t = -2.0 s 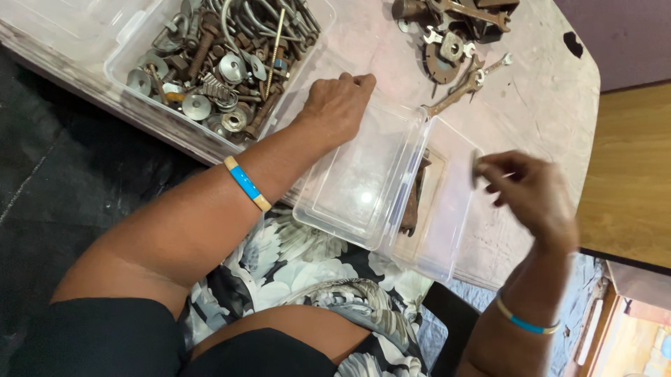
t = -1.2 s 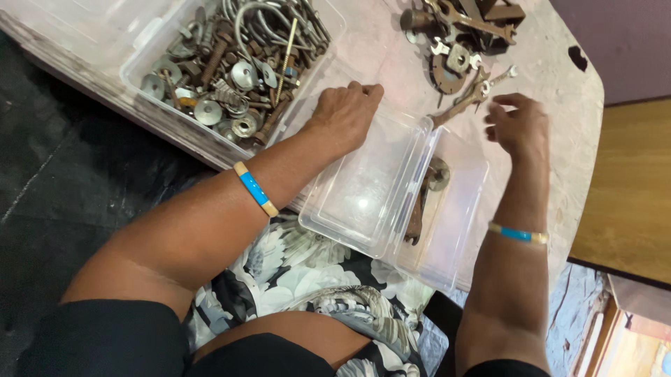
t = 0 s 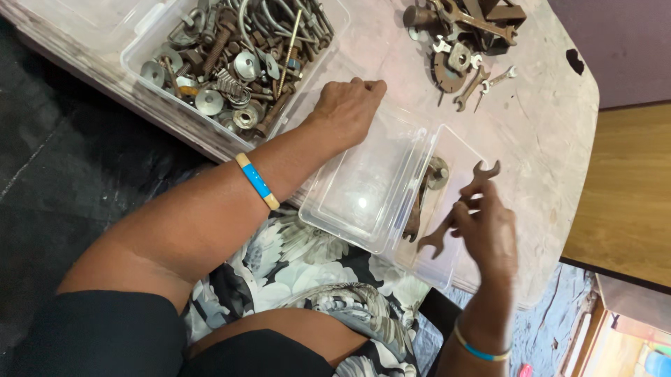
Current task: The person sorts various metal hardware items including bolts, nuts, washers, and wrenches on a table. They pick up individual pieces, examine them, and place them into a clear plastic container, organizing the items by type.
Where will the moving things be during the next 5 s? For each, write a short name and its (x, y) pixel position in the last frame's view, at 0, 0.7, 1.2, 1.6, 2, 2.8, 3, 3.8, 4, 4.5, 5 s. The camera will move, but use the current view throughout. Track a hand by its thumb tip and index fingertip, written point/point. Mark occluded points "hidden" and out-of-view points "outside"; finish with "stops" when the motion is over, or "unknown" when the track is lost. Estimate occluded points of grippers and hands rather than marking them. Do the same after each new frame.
small clear plastic box with hinged lid: (404, 194) (399, 204) (374, 219) stops
rusty open-ended wrench: (458, 209) (403, 227) stops
pair of small wrenches: (483, 85) (483, 85) (483, 85) (480, 80) (480, 97) (493, 90) (491, 96) (450, 219) (442, 222) (405, 229) (405, 229)
large rusty wrench and flat spanner: (482, 25) (482, 25) (482, 25) (482, 25) (482, 25) (482, 25) (482, 25) (482, 25) (482, 25) (482, 25) (466, 36)
left hand: (358, 111)/(370, 94) (361, 120)/(377, 100) (356, 125)/(371, 114) (358, 124)/(377, 109) (360, 122)/(374, 114) (357, 125)/(372, 118) (361, 125)/(378, 117) (354, 137)/(378, 117) (355, 139)/(380, 119) (359, 133)/(378, 117) (357, 136)/(372, 115)
right hand: (457, 201)/(464, 193) (462, 137)/(452, 149) (466, 122)/(459, 126) (465, 87)/(474, 87) (469, 104)/(466, 111) (487, 93)/(505, 98) (487, 100)/(495, 113) (452, 240)/(445, 211) (433, 243)/(437, 227) (431, 212)/(445, 192) (466, 59)/(483, 18)

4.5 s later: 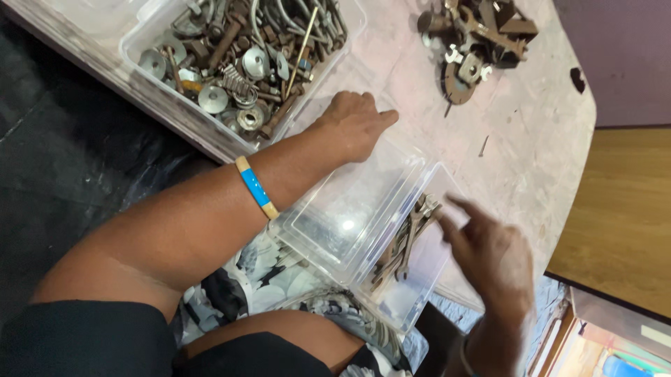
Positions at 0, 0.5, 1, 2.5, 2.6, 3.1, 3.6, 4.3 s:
large rusty wrench and flat spanner: (491, 36) (479, 42) (471, 54) (435, 249) (421, 237) (418, 230) (415, 235) (413, 236)
left hand: (366, 132)/(385, 117) (363, 135)/(380, 114) (362, 136)/(374, 115) (355, 125)/(374, 104) stops
right hand: (436, 219)/(449, 199) (477, 64)/(499, 24) (471, 63)/(485, 46) (459, 243)/(464, 224) (460, 241)/(471, 222) (408, 243)/(425, 229) (399, 248)/(423, 229) (420, 250)/(422, 236)

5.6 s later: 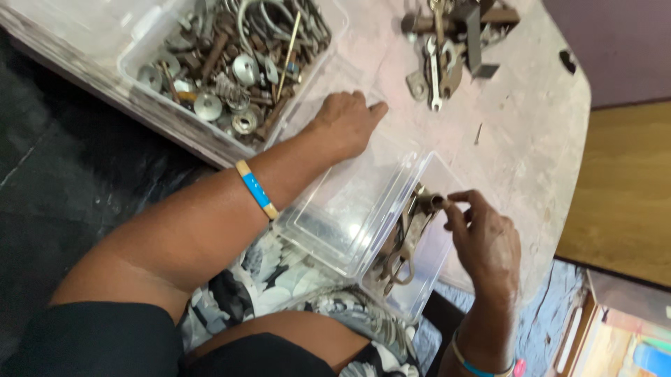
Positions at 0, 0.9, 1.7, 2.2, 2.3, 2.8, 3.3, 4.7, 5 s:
bunch of steel open-ended wrenches: (435, 63) (431, 52) (455, 51) (531, 139) (509, 174) (428, 218) (397, 216) stops
Z-shaped metal bracket: (475, 44) (475, 44) (475, 44) (475, 44) (475, 44) (475, 44) (475, 44) (457, 50) (494, 29)
left hand: (360, 124)/(375, 108) (360, 130)/(364, 114) (359, 132)/(366, 111) (362, 124)/(370, 111) (363, 121)/(371, 108) (360, 125)/(369, 108) (362, 121)/(368, 108) (343, 125)/(348, 107) (342, 120)/(347, 103)
right hand: (446, 204)/(453, 202) (423, 78)/(439, 82) (447, 53)/(460, 60) (552, 132)/(532, 122) (529, 163)/(512, 151) (430, 230)/(446, 201) (423, 245)/(429, 221) (445, 62)/(463, 59) (482, 39)/(488, 46)

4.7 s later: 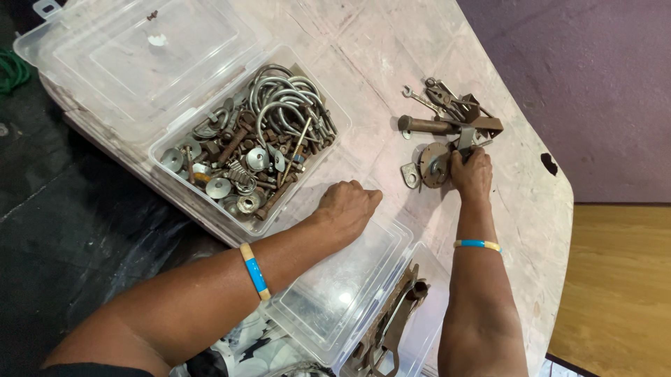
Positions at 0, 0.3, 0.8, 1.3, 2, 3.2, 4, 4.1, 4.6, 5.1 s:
Z-shaped metal bracket: (467, 142) (500, 132) (513, 232) (453, 306) (383, 284) stops
rusty bent strap with eyed rod: (485, 124) (485, 124) (485, 124) (485, 124) (485, 124) (485, 124) (482, 85) (483, 83) (493, 99) (479, 213)
left hand: (353, 209)/(359, 193) (353, 204)/(358, 189) (366, 189)/(374, 180) (344, 193)/(353, 173) (333, 197)/(344, 174) (468, 184)/(464, 161) (460, 91)/(492, 58) (465, 91)/(491, 59) (471, 103)/(503, 86) (459, 234)/(486, 204)
right hand: (455, 151)/(472, 149) (489, 140)/(495, 145) (521, 245)/(500, 227) (458, 344)/(460, 315) (434, 366)/(466, 341) (418, 295)/(413, 283) (346, 256)/(343, 252) (343, 256)/(340, 251) (366, 265)/(362, 259) (403, 310)/(402, 303)

